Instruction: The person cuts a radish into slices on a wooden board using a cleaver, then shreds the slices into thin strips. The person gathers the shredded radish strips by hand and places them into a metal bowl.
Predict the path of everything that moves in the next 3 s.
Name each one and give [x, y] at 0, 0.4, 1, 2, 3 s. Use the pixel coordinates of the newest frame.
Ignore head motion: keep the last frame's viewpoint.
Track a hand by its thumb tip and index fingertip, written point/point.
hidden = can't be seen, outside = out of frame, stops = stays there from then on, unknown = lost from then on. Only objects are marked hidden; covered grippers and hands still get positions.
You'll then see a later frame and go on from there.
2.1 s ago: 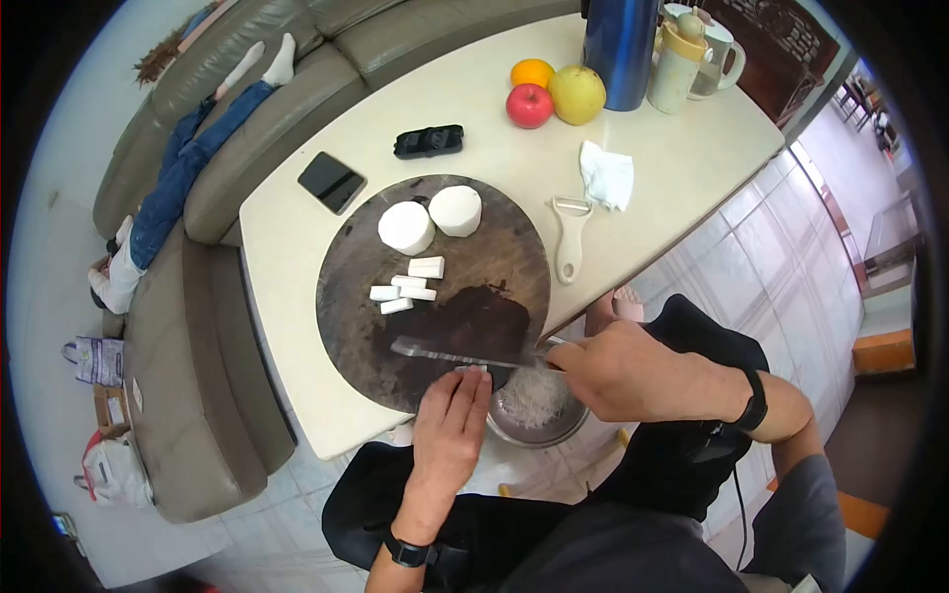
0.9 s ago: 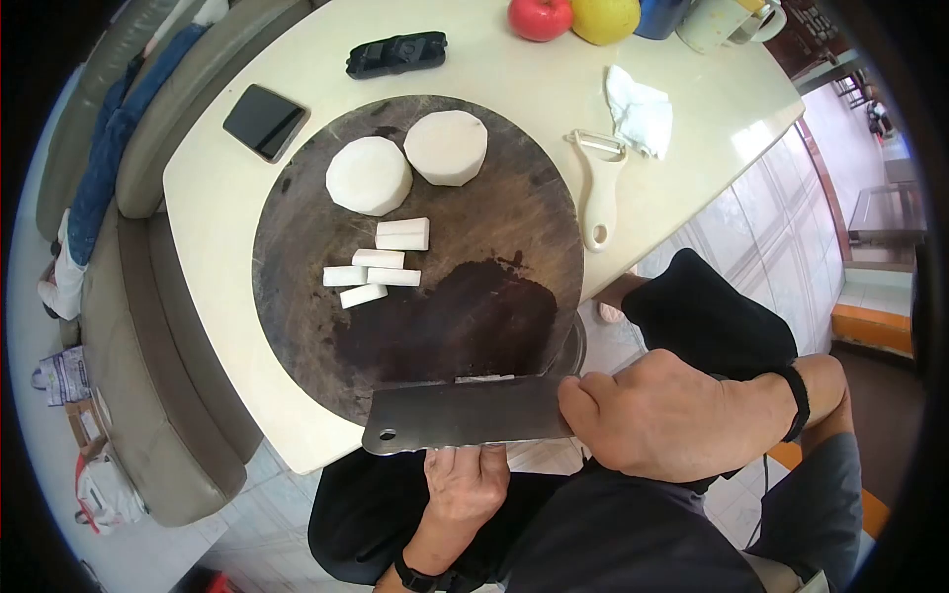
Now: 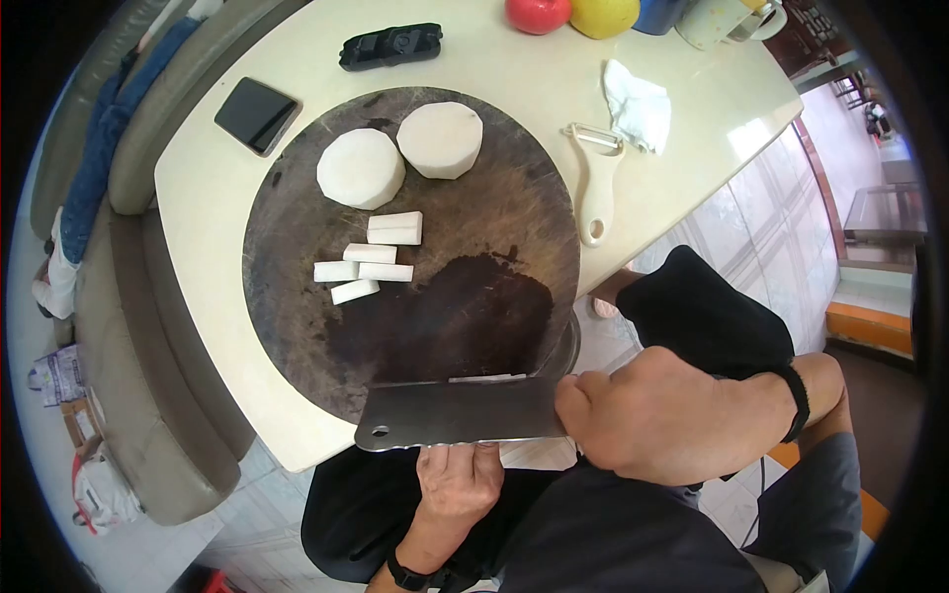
steel cleaver with black handle: [472, 412] [463, 400] [449, 416] [565, 330] [636, 272]
small white radish piece: [480, 378] [484, 374] [472, 379] [445, 405] hidden
left hand: [475, 430]/[486, 404] [485, 427]/[482, 411] [472, 429]/[483, 409] [440, 404]/[431, 371] [540, 417]/[549, 403]
right hand: [603, 435]/[601, 404] [603, 418]/[595, 389] [580, 423]/[569, 405] [598, 403]/[598, 414] [644, 342]/[641, 360]

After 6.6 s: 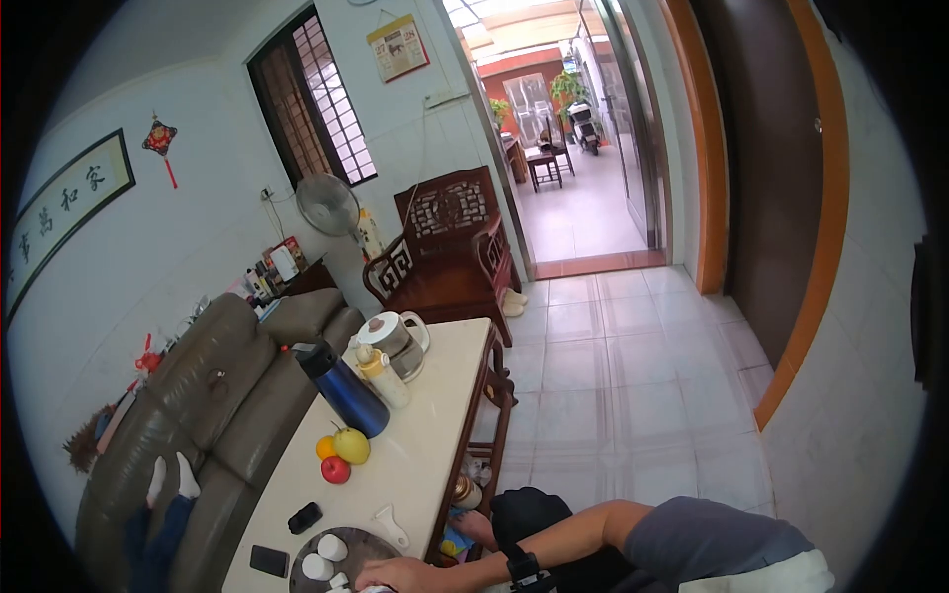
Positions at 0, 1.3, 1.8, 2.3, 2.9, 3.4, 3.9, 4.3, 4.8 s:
steel cleaver with black handle: hidden outside outside outside [320, 572] [330, 560] [334, 565] [348, 584] [361, 592]
left hand: outside/[357, 592] outside outside outside outside outside outside outside outside
right hand: outside/[360, 590] [382, 482]/[370, 446] outside/[387, 586] outside [366, 566]/[370, 568] [373, 564]/[382, 568] [381, 568]/[395, 570] [407, 579]/[403, 572] [417, 578]/[406, 572]

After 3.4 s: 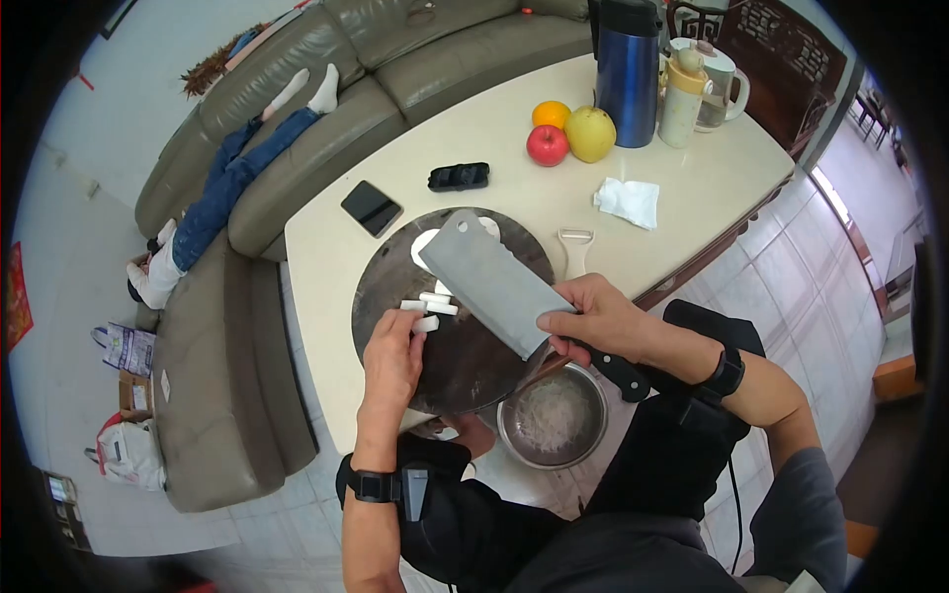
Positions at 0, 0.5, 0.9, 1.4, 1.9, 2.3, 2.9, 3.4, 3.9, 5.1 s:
steel cleaver with black handle: [501, 288] [499, 299] [486, 334] [490, 351] [484, 356] [466, 346] [485, 359] [462, 349] [484, 361] [478, 365]
small white radish block: [426, 323] [479, 371] [475, 374] [475, 376] [476, 384] [477, 377] [476, 384] stops
left hand: [422, 339]/[418, 319] [473, 386]/[478, 366] [482, 390]/[483, 374] [474, 396]/[480, 379] [475, 404]/[478, 387] [481, 396]/[482, 384] [476, 408]/[478, 387] stops
right hand: [543, 323]/[548, 336] [550, 338]/[565, 353] [563, 374]/[567, 360] [578, 384]/[571, 363] [566, 378]/[569, 364] [540, 376]/[537, 359] [570, 384]/[571, 367] [543, 381]/[537, 361] [573, 385]/[573, 369] [561, 394]/[562, 382]

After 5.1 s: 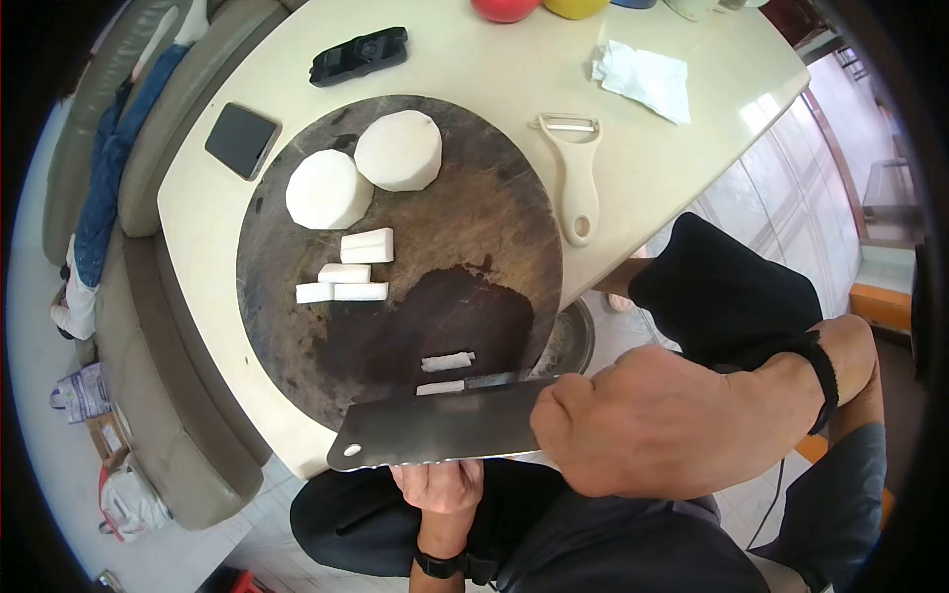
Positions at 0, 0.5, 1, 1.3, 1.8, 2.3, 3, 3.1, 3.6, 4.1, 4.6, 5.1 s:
steel cleaver with black handle: [448, 424] [428, 394] [456, 428] [426, 421] [437, 410] [462, 427] [420, 413] [428, 400] [433, 364] [433, 394] [435, 414] [447, 438]
left hand: [449, 427]/[445, 410] [452, 421]/[452, 407] [448, 427]/[444, 410] [444, 426]/[440, 409] [450, 420]/[449, 410] [443, 425]/[441, 411] [448, 417]/[446, 415] [447, 416]/[447, 411] [434, 412]/[432, 399] [437, 413]/[425, 403] [450, 418]/[446, 414] [448, 425]/[445, 411]
right hand: [594, 445]/[595, 425] [569, 427]/[565, 401] [603, 447]/[606, 426] [569, 447]/[564, 420] [583, 439]/[576, 414] [613, 445]/[620, 421] [561, 437]/[559, 416] [576, 425]/[572, 407] [581, 412]/[586, 393] [583, 422]/[581, 404] [583, 438]/[575, 420] [591, 461]/[588, 444]

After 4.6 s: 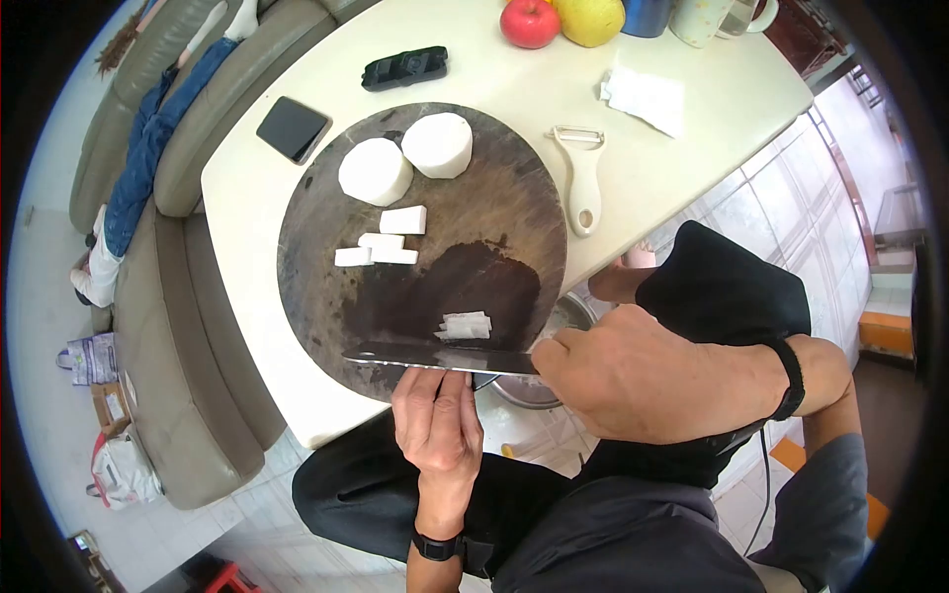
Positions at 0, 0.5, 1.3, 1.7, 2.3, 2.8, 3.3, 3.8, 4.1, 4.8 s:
steel cleaver with black handle: [448, 357] [456, 382] [421, 368] [447, 382] [422, 376] [442, 384] [413, 376] [441, 378] [423, 380] [421, 309]
left hand: [460, 378]/[457, 369] [457, 385]/[456, 369] [458, 385]/[456, 376] [458, 385]/[455, 375] [456, 391]/[455, 374] [460, 385]/[456, 375] [462, 388]/[458, 375] [461, 383]/[457, 380] [463, 383]/[458, 376] [394, 386]/[390, 362]
right hand: [580, 392]/[573, 371] [587, 415]/[584, 394] [544, 413]/[537, 399] [579, 418]/[580, 400] [534, 426]/[533, 405] [567, 423]/[565, 406] [527, 418]/[523, 394] [569, 417]/[565, 403] [543, 422]/[538, 401] [519, 364]/[555, 387]

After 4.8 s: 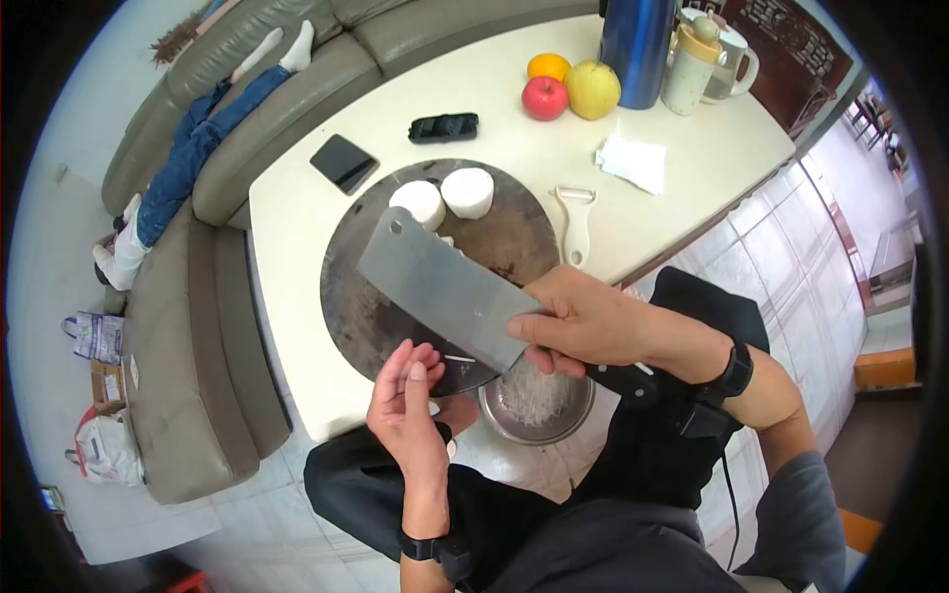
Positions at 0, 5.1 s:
steel cleaver with black handle: [452, 292] [513, 367]
left hand: [417, 365]/[415, 348] [466, 386]/[473, 368]
right hand: [517, 335]/[544, 360] [553, 437]/[542, 433]

